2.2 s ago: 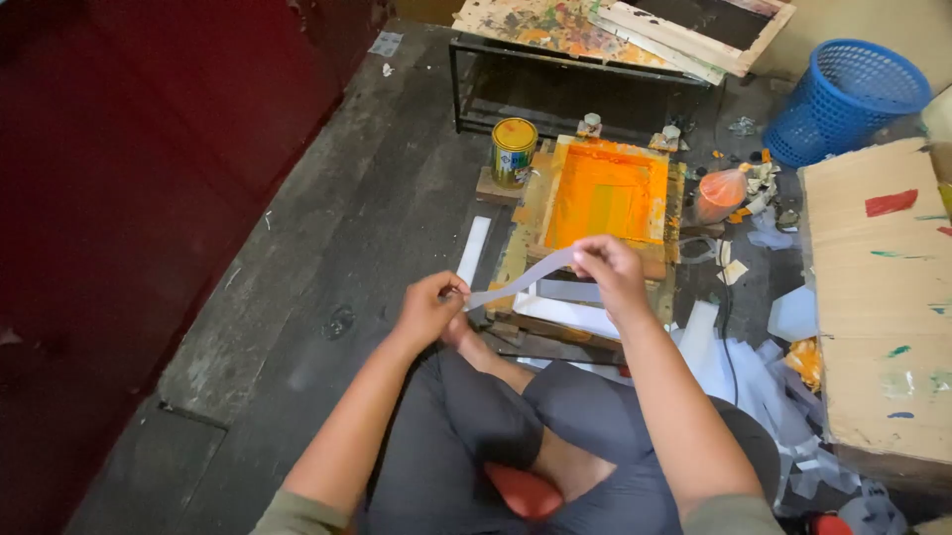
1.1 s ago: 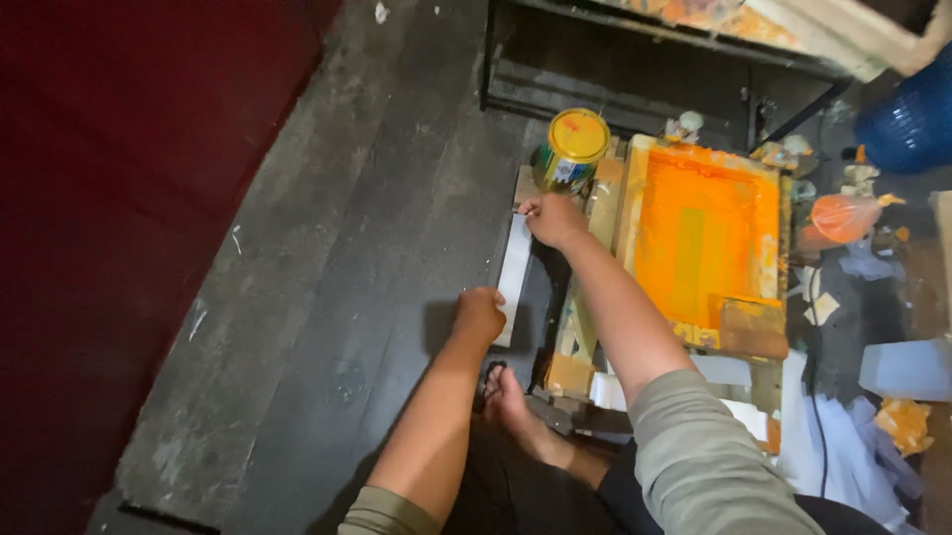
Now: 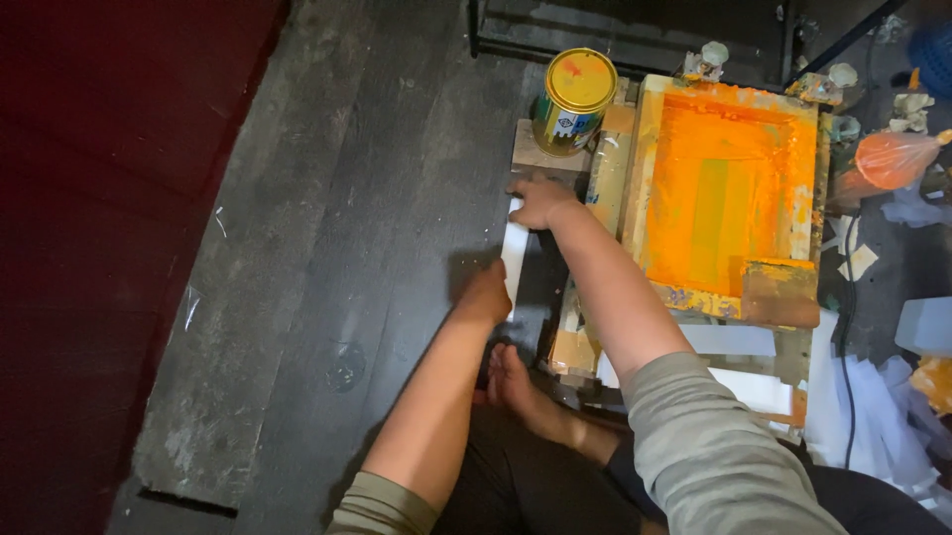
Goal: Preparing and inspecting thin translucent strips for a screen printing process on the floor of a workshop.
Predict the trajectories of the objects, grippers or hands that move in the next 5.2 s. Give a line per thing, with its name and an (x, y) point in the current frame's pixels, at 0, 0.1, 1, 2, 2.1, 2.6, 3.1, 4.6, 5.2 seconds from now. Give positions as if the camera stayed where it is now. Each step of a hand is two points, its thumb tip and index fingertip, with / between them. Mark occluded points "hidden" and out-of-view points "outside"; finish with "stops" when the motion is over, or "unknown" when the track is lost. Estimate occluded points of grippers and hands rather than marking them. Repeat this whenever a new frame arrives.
translucent plastic strip: (515, 254) (512, 253) (512, 254) (543, 278) stops
translucent plastic strip: (721, 339) (721, 339) (721, 339) (721, 339) (721, 339) (721, 339) (721, 339) (700, 342) (701, 343)
stack of white strips: (736, 388) (736, 388) (736, 388) (736, 388) (736, 388) (685, 383) (685, 384) (724, 405) (724, 405)
left hand: (500, 296)/(502, 279) (507, 306)/(513, 277) (510, 316)/(512, 290) (625, 329)/(592, 248) (647, 368)/(632, 287) (639, 397)/(640, 338) (635, 389)/(633, 346) (608, 329)/(612, 319) (612, 334)/(617, 321)
right hand: (505, 214)/(510, 189) (503, 221)/(507, 193) (497, 222)/(505, 191) (731, 414)/(744, 341) (778, 422)/(794, 347) (713, 407)/(704, 352) (717, 408)/(708, 362) (755, 347)/(755, 330) (762, 351)/(761, 333)

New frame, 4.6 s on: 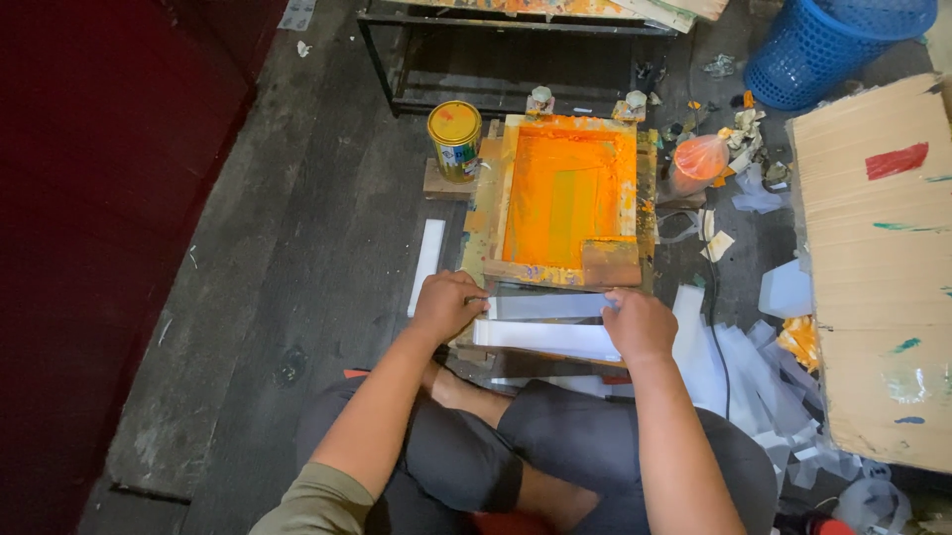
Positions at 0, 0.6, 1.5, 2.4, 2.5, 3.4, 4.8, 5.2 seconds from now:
translucent plastic strip: (550, 306) (548, 306) (543, 290) (572, 310) (582, 321) (579, 315) (518, 284) (489, 302)
left hand: (482, 305)/(486, 297) (485, 309)/(489, 298) (480, 295)/(470, 294) (493, 302)/(493, 301) (502, 307)/(501, 305) (498, 302)/(495, 299) (441, 277)/(444, 279) (497, 307)/(503, 285)
right hand: (602, 310)/(607, 299) (603, 310)/(606, 298) (600, 300)/(609, 274) (551, 324)/(539, 324) (544, 329)/(531, 314) (570, 306)/(551, 293) (591, 292)/(583, 272) (558, 306)/(553, 285)

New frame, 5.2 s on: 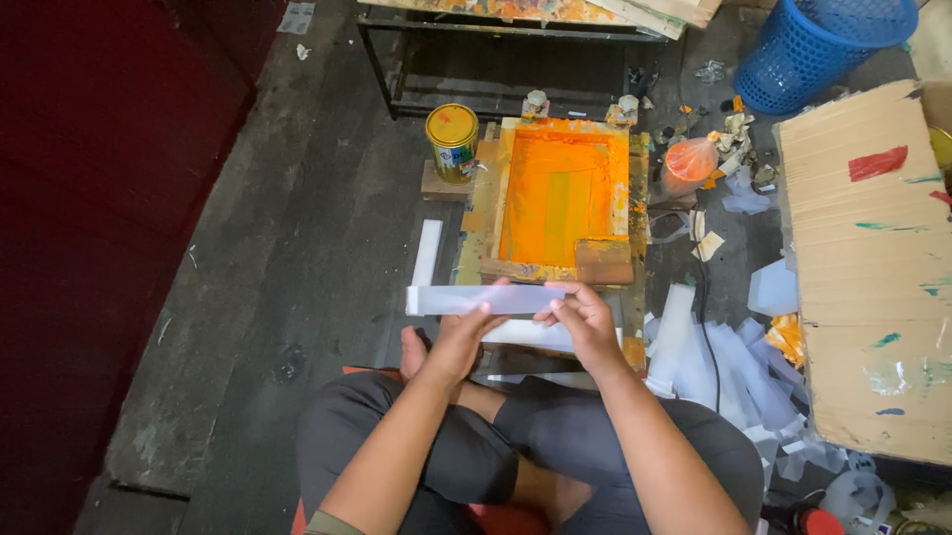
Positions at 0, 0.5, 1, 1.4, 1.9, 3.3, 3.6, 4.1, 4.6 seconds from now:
translucent plastic strip: (485, 299) (474, 316) (503, 296) (534, 281) (537, 279) (561, 297) (594, 315) (606, 317) (583, 314)
left hand: (493, 304)/(499, 282) (534, 321)/(530, 321) (498, 295)/(494, 293) (470, 275)/(480, 275) (464, 280)/(464, 273) (493, 299)/(489, 276) (518, 326)/(522, 298) (528, 336)/(534, 312) (497, 296)/(507, 298)
right hand: (553, 302)/(548, 283) (533, 325)/(528, 304) (570, 300)/(566, 284) (605, 287)/(603, 274) (602, 288)/(600, 276) (579, 304)/(574, 264) (548, 318)/(539, 285) (540, 318)/(530, 300) (552, 313)/(542, 295)

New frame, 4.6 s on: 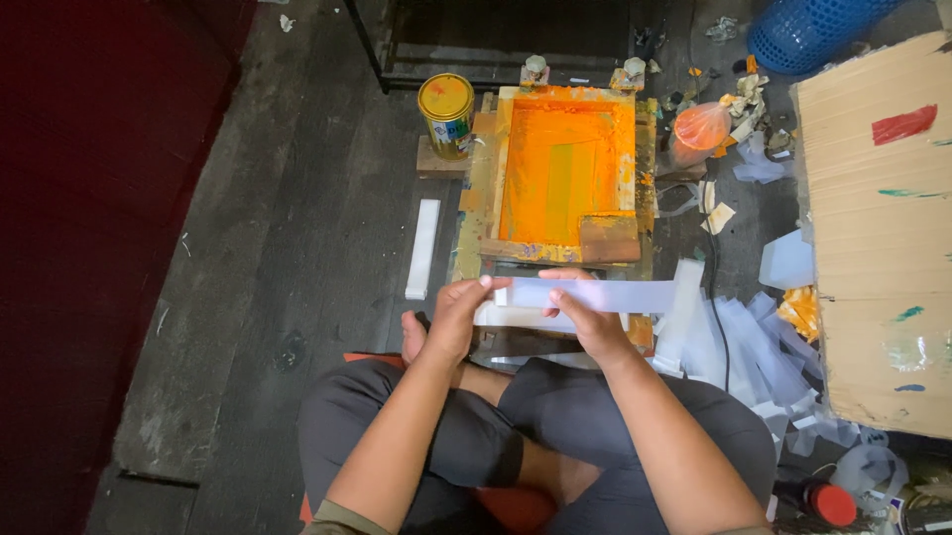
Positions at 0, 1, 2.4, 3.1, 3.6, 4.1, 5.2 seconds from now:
translucent plastic strip: (586, 294) (503, 272) (454, 299) (490, 292) (531, 263) (530, 263) (516, 313)
left hand: (495, 279)/(506, 280) (411, 255)/(427, 250) (541, 304)/(526, 296) (521, 288)/(511, 301) (460, 254)/(475, 251) (461, 262)/(468, 253) (479, 267)/(478, 268)
right hand: (554, 294)/(543, 276) (575, 278)/(568, 258) (530, 308)/(530, 293) (567, 292)/(566, 272) (605, 270)/(607, 255) (598, 276)/(600, 252) (560, 361)/(572, 359)

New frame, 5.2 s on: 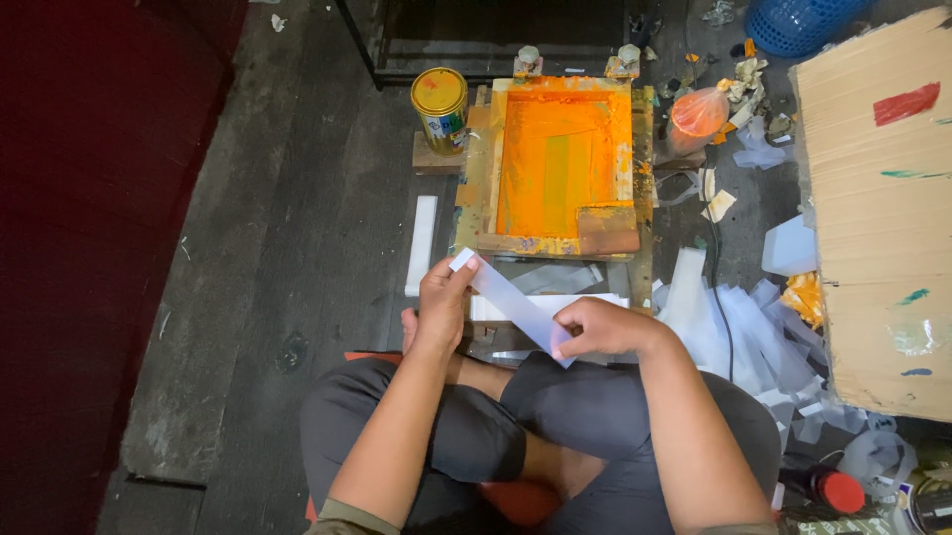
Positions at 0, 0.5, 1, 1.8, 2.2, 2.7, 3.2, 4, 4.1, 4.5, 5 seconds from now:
translucent plastic strip: (515, 306) (554, 263) (588, 319) (556, 334) (547, 313) (558, 261) (534, 214) (560, 206) (561, 205) (561, 210) (563, 227)
wooden printing screen with orange ink: (561, 166) (561, 166) (561, 166) (559, 164) (559, 166) (570, 115) (573, 110) (569, 114) (568, 114) (567, 116) (565, 123)
left hand: (476, 261)/(475, 262) (484, 268)/(481, 268) (577, 398)/(580, 393) (552, 388)/(565, 372) (538, 377)/(563, 360) (546, 307)/(560, 305) (533, 255)/(540, 249) (582, 271)/(559, 234) (583, 270)/(559, 233) (585, 286)/(564, 258) (534, 290)/(528, 260)
right hand: (560, 353)/(572, 351) (609, 265)/(609, 262) (590, 251)/(596, 248) (574, 265)/(573, 211) (582, 259)/(570, 212) (601, 179)/(593, 166) (601, 172)/(593, 157) (599, 178)/(592, 164) (599, 179)/(591, 166) (600, 181)/(592, 168) (595, 189)/(595, 164)

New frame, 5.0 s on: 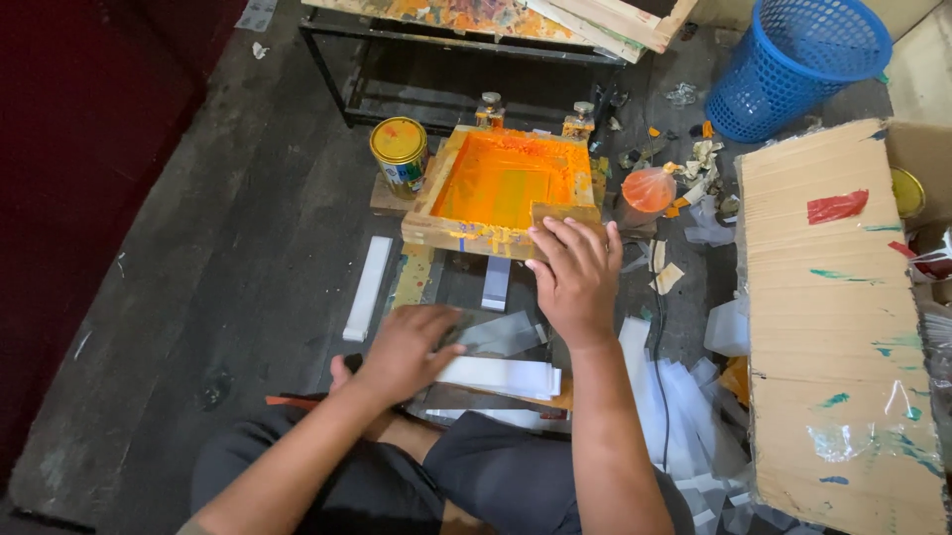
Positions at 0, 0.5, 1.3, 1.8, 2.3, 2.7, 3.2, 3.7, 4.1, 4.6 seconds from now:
wooden printing screen with orange ink: (507, 187) (504, 214) (506, 228) stops
wooden squeegee: (567, 217) (567, 217) (514, 305) (490, 207) (482, 261) (476, 274) (489, 197) (482, 217) (473, 278) (488, 231)
left hand: (463, 350)/(461, 318) (403, 316)/(385, 270) (402, 290)/(397, 266) (418, 274)/(418, 254) (428, 294)/(421, 271) (424, 290)/(421, 274) (429, 284)/(423, 269) (424, 283)/(421, 263) (425, 294)/(421, 276) (426, 296)/(419, 274)
right hand: (529, 256)/(528, 233) (527, 309)/(523, 252) (528, 309)/(518, 303) (500, 224)/(497, 225) (491, 283)/(489, 246) (490, 277)/(492, 278) (494, 205)/(502, 205) (493, 242)/(488, 209) (493, 288)/(490, 290) (500, 239)/(503, 242)

